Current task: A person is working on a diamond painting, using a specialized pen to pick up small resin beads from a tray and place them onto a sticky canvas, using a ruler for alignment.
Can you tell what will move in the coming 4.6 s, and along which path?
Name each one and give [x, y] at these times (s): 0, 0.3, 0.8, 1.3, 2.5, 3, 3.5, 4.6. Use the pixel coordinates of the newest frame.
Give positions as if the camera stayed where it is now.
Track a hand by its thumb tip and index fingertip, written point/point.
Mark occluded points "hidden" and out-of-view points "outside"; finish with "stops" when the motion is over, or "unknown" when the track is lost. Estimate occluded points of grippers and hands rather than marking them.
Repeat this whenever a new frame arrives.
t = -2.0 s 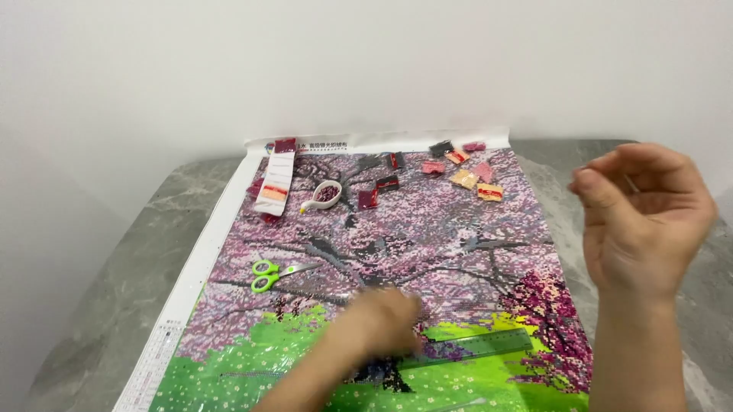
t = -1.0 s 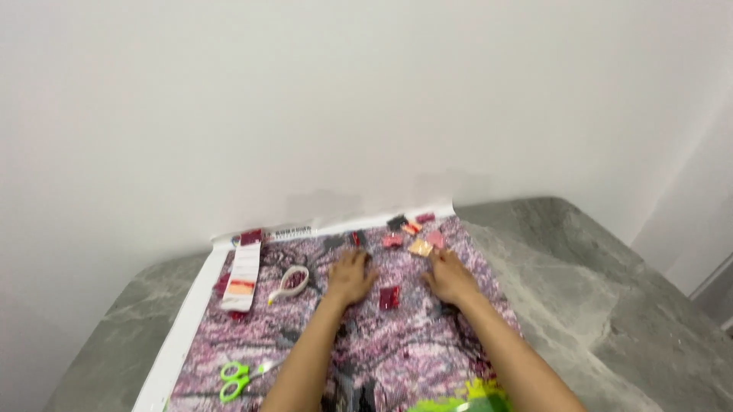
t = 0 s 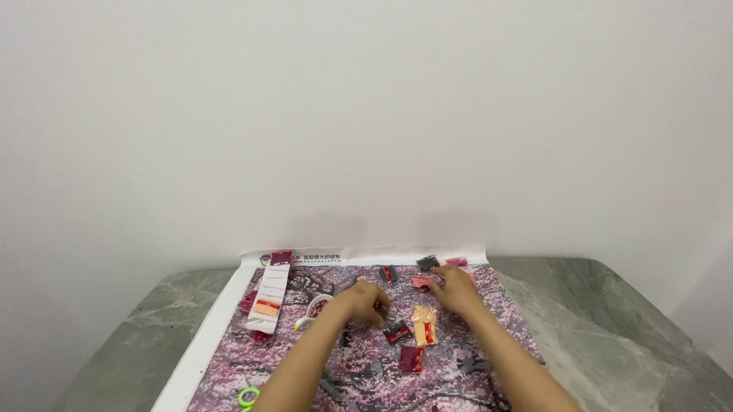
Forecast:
clear bag of gray beads: [379, 309] [380, 319] [381, 345] [391, 328] [409, 349] [406, 357] [395, 369] [403, 383]
pink bead packet: [468, 284] [468, 284] [438, 292] [434, 302] stops
left hand: [381, 331]/[389, 314] [379, 334]/[384, 322] [376, 341]/[381, 341] [382, 335]/[389, 332] [393, 349]/[392, 346] [389, 344]/[390, 345] [373, 336]/[373, 339] [399, 380]/[399, 369]
right hand: [427, 284]/[430, 275] [438, 305]/[436, 294] [428, 301]/[423, 288] [384, 334]/[385, 316] [394, 371]/[383, 320] [393, 382]/[378, 322] [388, 399]/[376, 334] [382, 411]/[362, 333]

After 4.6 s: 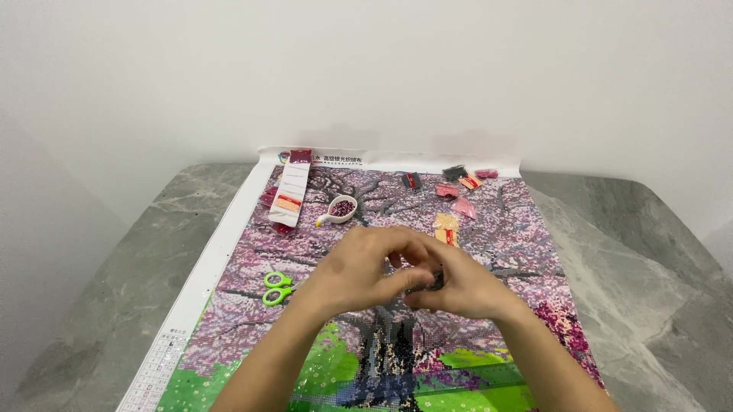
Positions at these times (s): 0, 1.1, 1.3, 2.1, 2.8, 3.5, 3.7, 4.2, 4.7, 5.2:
white swan-shaped bead tray: [340, 208] [340, 208] [340, 208] [340, 208] [343, 209] [445, 281] [454, 288] [453, 298] [456, 305] [455, 307]
clear bag of gray beads: [433, 279] [427, 284] [428, 285] [438, 277] [459, 256] hidden hidden hidden hidden hidden
left hand: [430, 275]/[430, 265] [415, 275]/[418, 271] [413, 289]/[418, 280] [419, 273]/[411, 272] [335, 222]/[329, 208] [417, 259]/[433, 260] [429, 264]/[444, 267] [432, 268]/[449, 272] stops
right hand: [407, 302]/[390, 230] [418, 304]/[392, 231] [412, 287]/[393, 227] [453, 237]/[402, 223] [472, 216]/[434, 202] [463, 247]/[452, 222] [462, 249]/[451, 229] [452, 275]/[456, 249] [447, 276]/[463, 257] [447, 284]/[463, 260]

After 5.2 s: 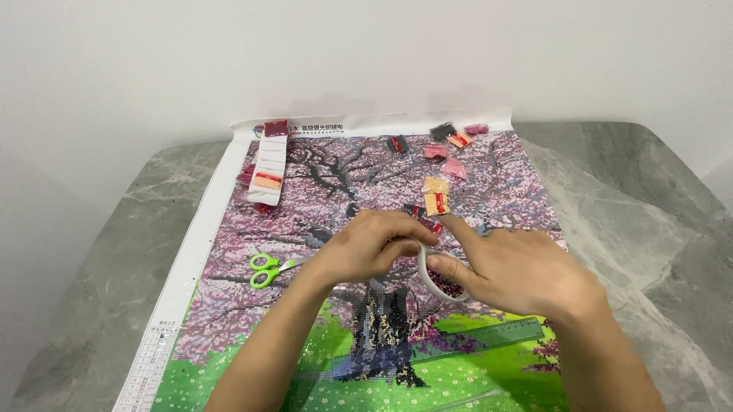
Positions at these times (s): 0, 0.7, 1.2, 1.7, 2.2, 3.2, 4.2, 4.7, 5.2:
white swan-shaped bead tray: [442, 278] [442, 277] [439, 279] [442, 264] [453, 257] [443, 256] stops
clear bag of gray beads: hidden hidden hidden [480, 235] [489, 212] [413, 242] [411, 249] stops
left hand: [417, 243]/[435, 244] [415, 246]/[434, 247] [416, 245]/[434, 247] [406, 234]/[425, 231] [428, 247]/[433, 248] [404, 228]/[409, 214] [391, 222]/[408, 225] [388, 223]/[407, 227] [379, 220]/[411, 223]
right hand: [431, 257]/[449, 227] [431, 245]/[452, 224] [423, 250]/[438, 230] [475, 191]/[437, 202] [532, 164]/[446, 155] [471, 199]/[402, 188] [434, 232]/[430, 210] [432, 238]/[425, 212] [422, 238]/[404, 204]

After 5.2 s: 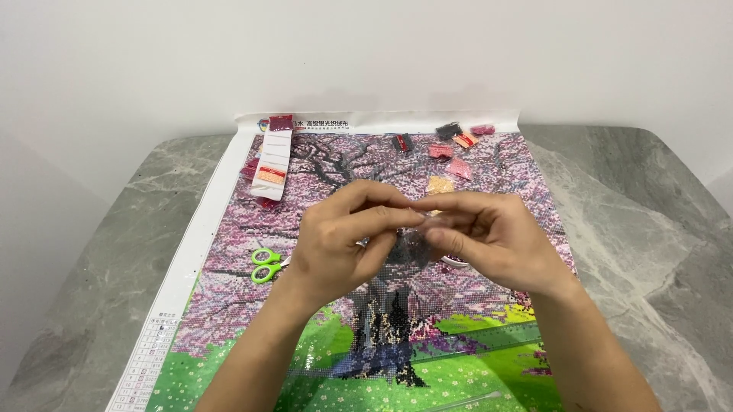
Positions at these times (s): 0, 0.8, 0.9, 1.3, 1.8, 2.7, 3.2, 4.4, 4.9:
white swan-shaped bead tray: [454, 260] [454, 260] [454, 260] [454, 260] [440, 247] [430, 238] [426, 239] [457, 251] [457, 251]
clear bag of gray beads: [415, 245] [425, 246] [425, 245] [426, 233] [428, 231] [365, 213] stops
translucent diamond painting pen: [467, 402] [467, 402] [467, 402] [467, 402] [467, 402] [467, 402] [467, 402] [443, 360] [421, 362]
left hand: [388, 216]/[420, 220] [394, 227]/[418, 235] [393, 233]/[423, 234] [413, 233]/[424, 219] [404, 240]/[421, 218] [357, 224]/[360, 204] [430, 330]/[428, 313] [420, 399]/[435, 396] [427, 378]/[438, 380]
right hand: [430, 236]/[413, 200] [451, 234]/[435, 220] [459, 233]/[441, 219] [430, 246]/[431, 208] [427, 263]/[419, 203] [450, 265]/[441, 268] [442, 244]/[445, 261] [505, 368]/[495, 354] [470, 408]/[460, 402]

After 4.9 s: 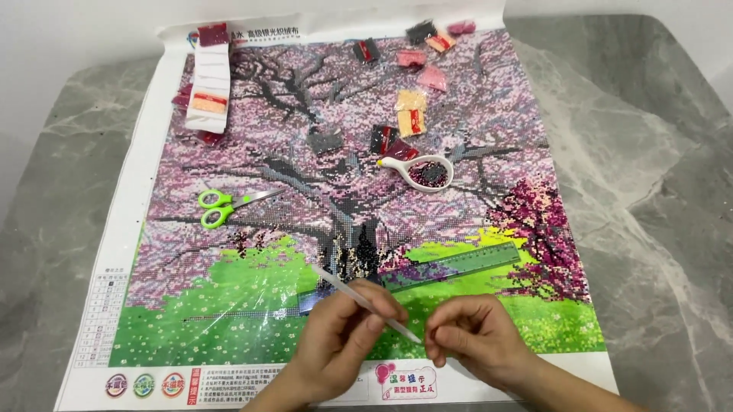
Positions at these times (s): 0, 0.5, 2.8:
translucent diamond painting pen: [366, 303] [375, 323] [365, 301]
left hand: [381, 317]/[395, 317] [396, 342]/[397, 332] [381, 321]/[386, 320]
right hand: [436, 335]/[426, 330] [445, 358]/[457, 340] unknown

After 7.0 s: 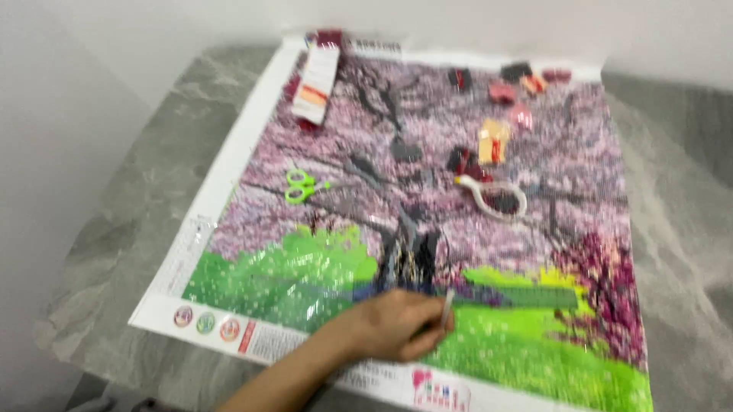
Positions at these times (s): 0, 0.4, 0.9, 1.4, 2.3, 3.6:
translucent diamond painting pen: [447, 308] [446, 304] [445, 298] [416, 271] [380, 164] [403, 190]

